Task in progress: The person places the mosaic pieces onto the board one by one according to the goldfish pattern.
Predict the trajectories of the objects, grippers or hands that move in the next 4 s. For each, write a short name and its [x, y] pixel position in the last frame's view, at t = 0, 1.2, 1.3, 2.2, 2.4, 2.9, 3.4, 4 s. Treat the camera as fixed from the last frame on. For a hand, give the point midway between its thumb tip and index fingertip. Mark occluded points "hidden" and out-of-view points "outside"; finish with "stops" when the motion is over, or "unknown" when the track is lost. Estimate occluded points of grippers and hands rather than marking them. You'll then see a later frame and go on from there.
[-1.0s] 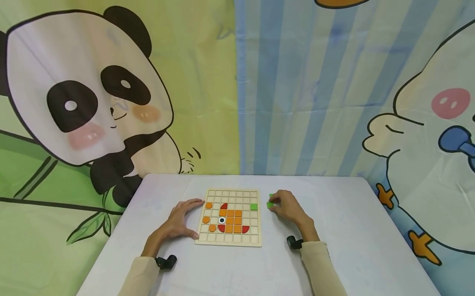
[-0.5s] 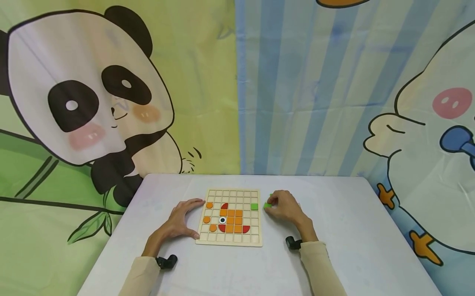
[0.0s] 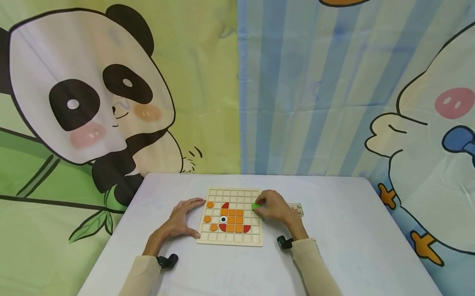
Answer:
green square mosaic tile: [274, 196] [274, 196] [274, 196] [274, 197] [275, 198] [260, 195] [249, 199] [248, 200]
right hand: [254, 209] [244, 207] [248, 202] [271, 198] [272, 199] [257, 198] [247, 200] [247, 199]

